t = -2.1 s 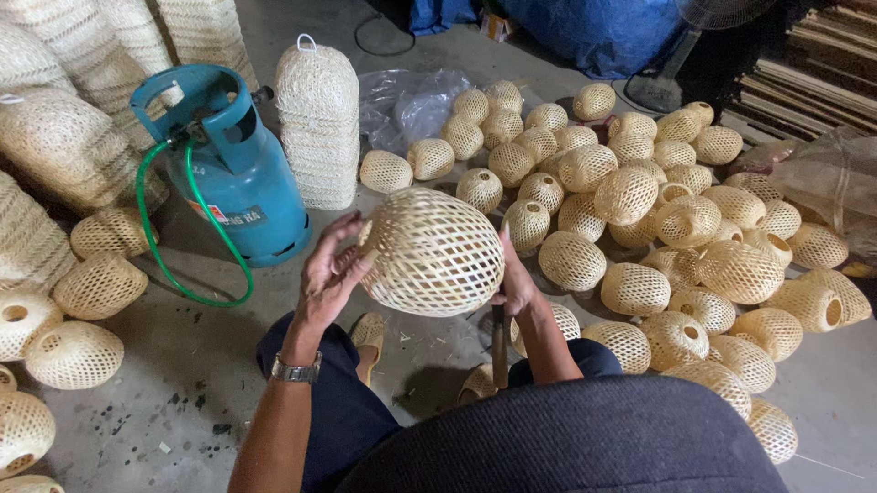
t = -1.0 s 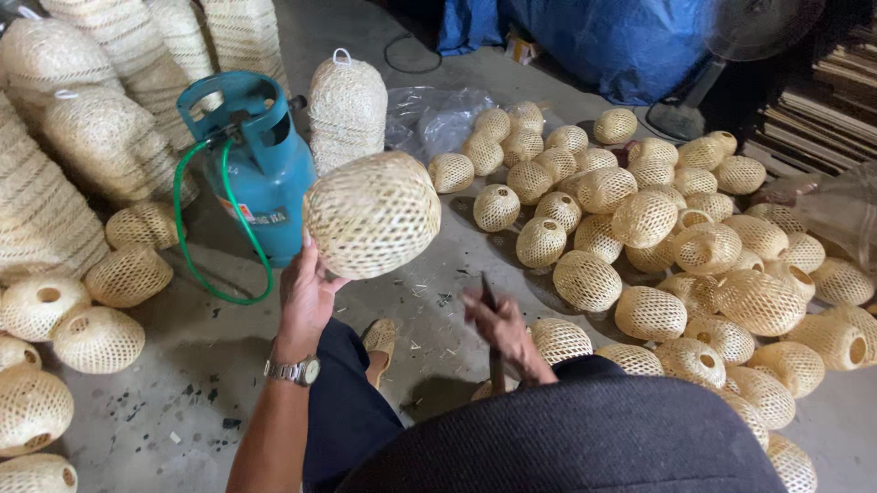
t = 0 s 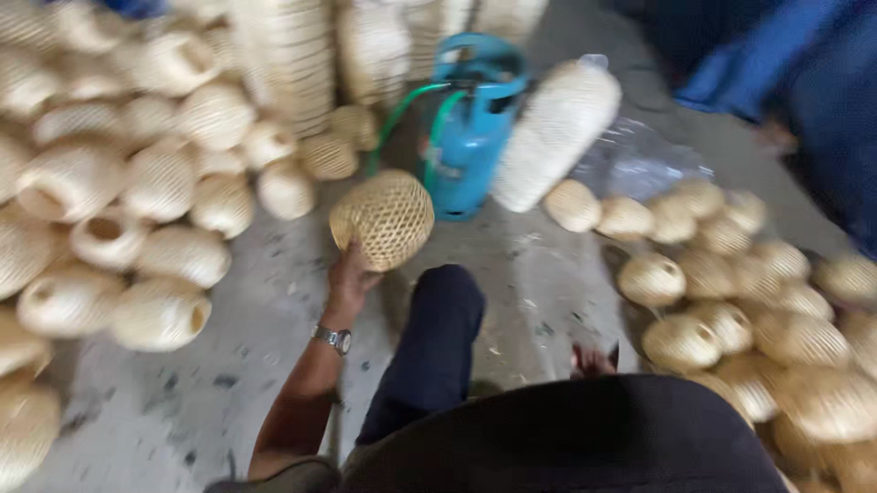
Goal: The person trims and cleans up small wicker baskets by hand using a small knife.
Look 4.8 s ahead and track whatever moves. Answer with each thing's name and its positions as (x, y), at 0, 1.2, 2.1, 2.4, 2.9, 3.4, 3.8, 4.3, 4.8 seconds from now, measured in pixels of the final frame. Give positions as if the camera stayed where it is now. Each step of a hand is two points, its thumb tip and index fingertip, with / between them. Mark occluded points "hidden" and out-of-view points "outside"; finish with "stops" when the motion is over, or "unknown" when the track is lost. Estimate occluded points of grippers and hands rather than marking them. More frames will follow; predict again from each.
woven wicker basket: (662, 472) (662, 472) (662, 472) (604, 322) (627, 390) (606, 405) (649, 326) (767, 322) (849, 375)
small knife with wooden handle: (612, 360) hidden (588, 279) (620, 318) (663, 406) (629, 410) (686, 371) (765, 363) (786, 460)
left hand: (350, 247)/(360, 240) (542, 256)/(540, 238) (440, 268)/(427, 234) (465, 289)/(456, 254) (534, 316)/(535, 284) (565, 334)/(570, 302) (597, 312)/(595, 272) (612, 300)/(620, 271) (616, 320)/(625, 286)
right hand: (576, 321)/(571, 298) (557, 307)/(556, 283) (579, 286)/(583, 283) (595, 313)/(601, 312) (648, 384)/(653, 391) (627, 412)/(634, 411) (672, 374)/(661, 371) (744, 367)/(733, 352) (740, 422)/(743, 407)

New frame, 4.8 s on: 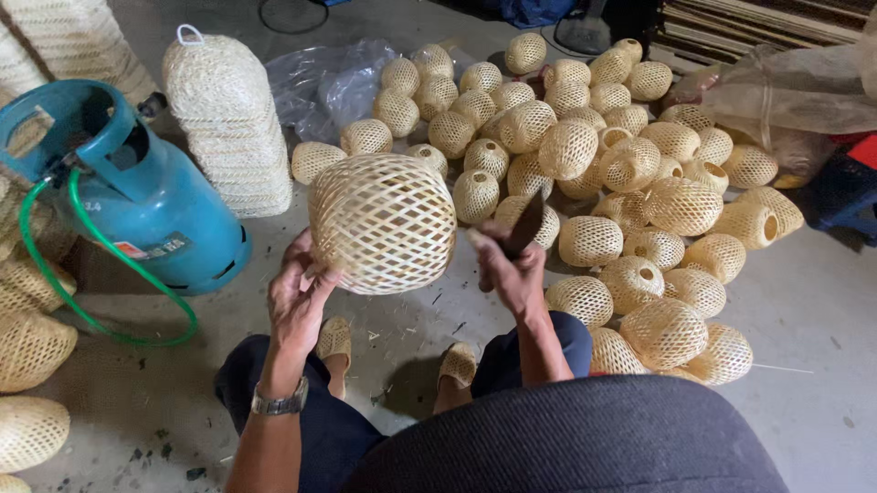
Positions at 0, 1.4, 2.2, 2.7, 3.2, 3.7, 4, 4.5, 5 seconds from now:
woven wicker basket: (382, 223) (380, 245) (376, 251) (368, 257) (368, 258) (379, 239) (374, 236) (360, 252) (363, 250)
small knife with wooden handle: (518, 236) (481, 270) (453, 281) (425, 279) (421, 263) (496, 247) (488, 260) (442, 298) (419, 330)
left hand: (334, 267)/(324, 228) (363, 317)/(332, 305) (369, 328)/(330, 304) (362, 330)/(318, 304) (360, 326)/(324, 301) (355, 302)/(331, 292) (329, 290)/(312, 253) (348, 283)/(334, 260) (351, 289)/(331, 260)
right hand: (479, 239)/(475, 226) (445, 284)/(449, 257) (430, 305)/(418, 264) (420, 306)/(403, 262) (417, 298)/(401, 261) (457, 264)/(456, 234) (437, 285)/(452, 230) (415, 294)/(422, 271) (415, 302)/(419, 273)

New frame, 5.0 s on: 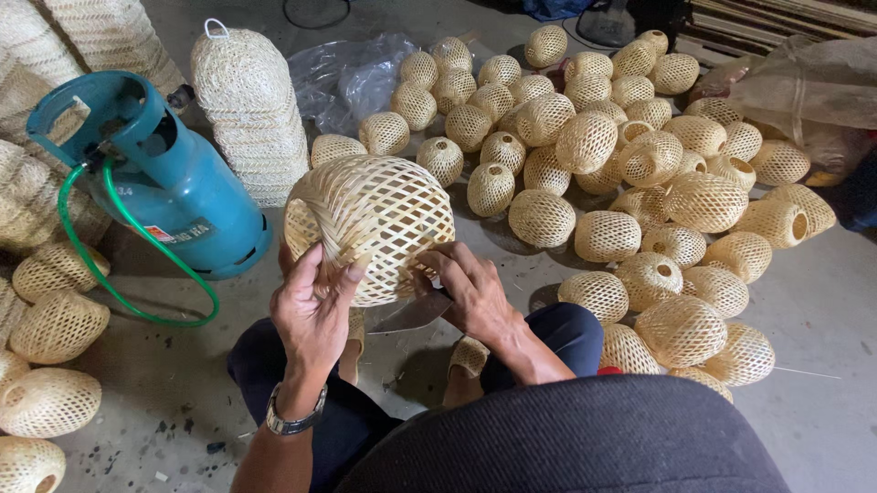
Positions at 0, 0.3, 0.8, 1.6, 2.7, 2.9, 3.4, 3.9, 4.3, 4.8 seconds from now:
woven wicker basket: (370, 230) (371, 228) (390, 216) (398, 213) (389, 203) (386, 204) (376, 196) (385, 199) (375, 212) (387, 208)
small knife with wooden handle: (422, 310) (439, 285) (493, 241) (500, 230) (491, 247) (494, 255) (460, 254) (528, 207) (497, 218) (483, 212)
left hand: (358, 265)/(339, 238) (348, 266)/(333, 235) (341, 264)/(336, 239) (362, 269)/(350, 235) (366, 262)/(348, 241) (368, 262)/(350, 242) (377, 269)/(352, 255) (371, 269)/(351, 253) (356, 269)/(341, 246) (339, 257)/(326, 228)
right hand: (419, 283)/(423, 253) (421, 283)/(430, 259) (452, 260)/(464, 210) (471, 257)/(462, 210) (431, 264)/(445, 243) (433, 269)/(444, 243) (414, 274)/(420, 237) (490, 216)/(498, 185) (448, 242)/(459, 196) (451, 242)/(457, 198)

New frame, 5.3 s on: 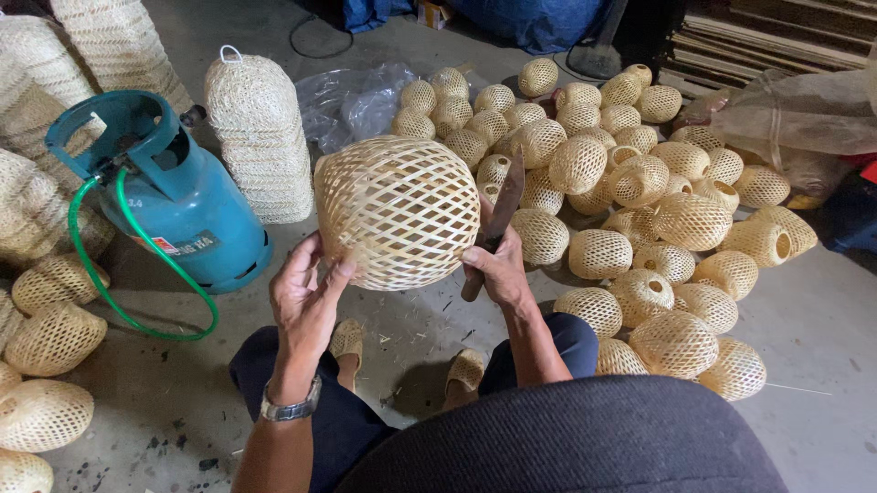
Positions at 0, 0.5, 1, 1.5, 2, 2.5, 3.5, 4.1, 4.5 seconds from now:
woven wicker basket: (397, 212) (361, 222) (371, 221) (364, 222) (361, 226) (337, 228) (329, 224) (352, 217) (348, 216)
small knife with wooden handle: (497, 220) (501, 252) (490, 264) (461, 279) (472, 288) (474, 284) (468, 284) (443, 290) (452, 278)
left hand: (350, 262)/(334, 227) (322, 250)/(309, 226) (336, 271)/(313, 237) (354, 277)/(325, 243) (361, 278)/(331, 247) (380, 282)/(350, 261) (355, 269)/(313, 250) (351, 264)/(315, 240) (358, 268)/(317, 240)
right hand: (463, 251)/(469, 193) (500, 240)/(491, 226) (489, 269)/(486, 241) (442, 288)/(450, 231) (443, 285)/(429, 243) (434, 281)/(426, 240) (430, 278)/(421, 242) (413, 296)/(424, 229) (406, 278)/(395, 231)

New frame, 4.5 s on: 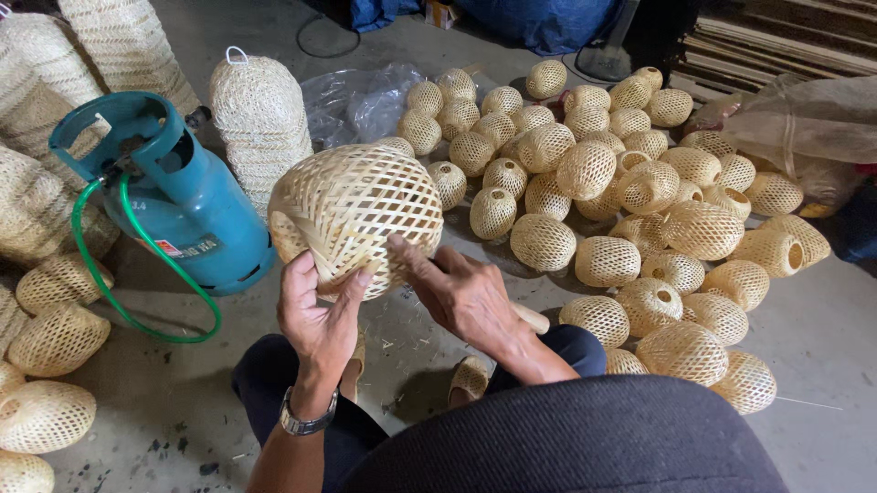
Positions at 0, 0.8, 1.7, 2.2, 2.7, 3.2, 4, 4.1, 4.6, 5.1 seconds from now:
woven wicker basket: (355, 220) (369, 231) (369, 237) (377, 243) (378, 244) (376, 227) (370, 211) (381, 210) (405, 200) (415, 207)
small knife with wooden handle: (459, 283) (475, 262) (480, 275) (455, 274) (457, 282) (480, 263) (504, 258) (493, 273) stops
left hand: (364, 272)/(323, 244) (326, 268)/(315, 256) (307, 269)/(302, 251) (326, 241)/(321, 223) (336, 229)/(333, 212) (334, 230)/(324, 208) (328, 254)/(311, 224) (336, 265)/(320, 234) (374, 244)/(343, 200) (388, 255)/(353, 225)
right hand: (412, 283)/(402, 235) (469, 256)/(468, 231) (444, 275)/(446, 243) (440, 281)/(426, 254) (453, 281)/(432, 254) (451, 281)/(442, 251) (480, 240)/(487, 206) (477, 245)/(464, 217) (452, 262)/(469, 205) (469, 258)/(473, 211)

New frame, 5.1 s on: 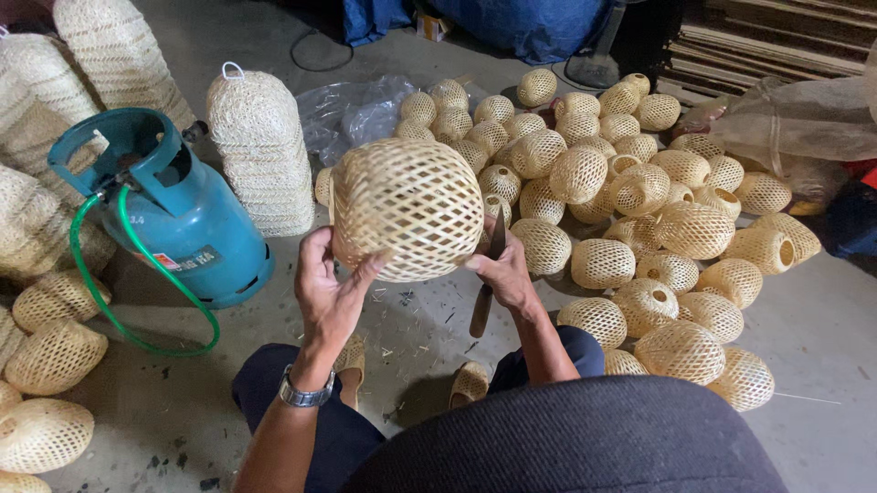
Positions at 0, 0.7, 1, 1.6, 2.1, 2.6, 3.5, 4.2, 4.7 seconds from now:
woven wicker basket: (407, 210) (403, 216) (391, 224) (410, 243) (412, 297) (408, 307) (417, 303) (417, 290) (410, 270)
small knife with wooden handle: (489, 268) (493, 271) (492, 275) (487, 282) hidden hidden (503, 287) (504, 282) hidden
left hand: (381, 258)/(346, 228) (347, 265)/(331, 221) (341, 263)/(348, 239) (367, 304)/(318, 213) (370, 366)/(356, 245) (384, 394)/(348, 248) (390, 357)/(381, 235) (401, 341)/(366, 215) (400, 300)/(354, 206)
right hand: (462, 259)/(465, 213) (454, 273)/(473, 205) (451, 291)/(476, 222) (452, 310)/(481, 216) (494, 342)/(460, 215) (483, 360)/(442, 235) (469, 328)/(448, 218) (461, 324)/(458, 208) (430, 308)/(460, 203)

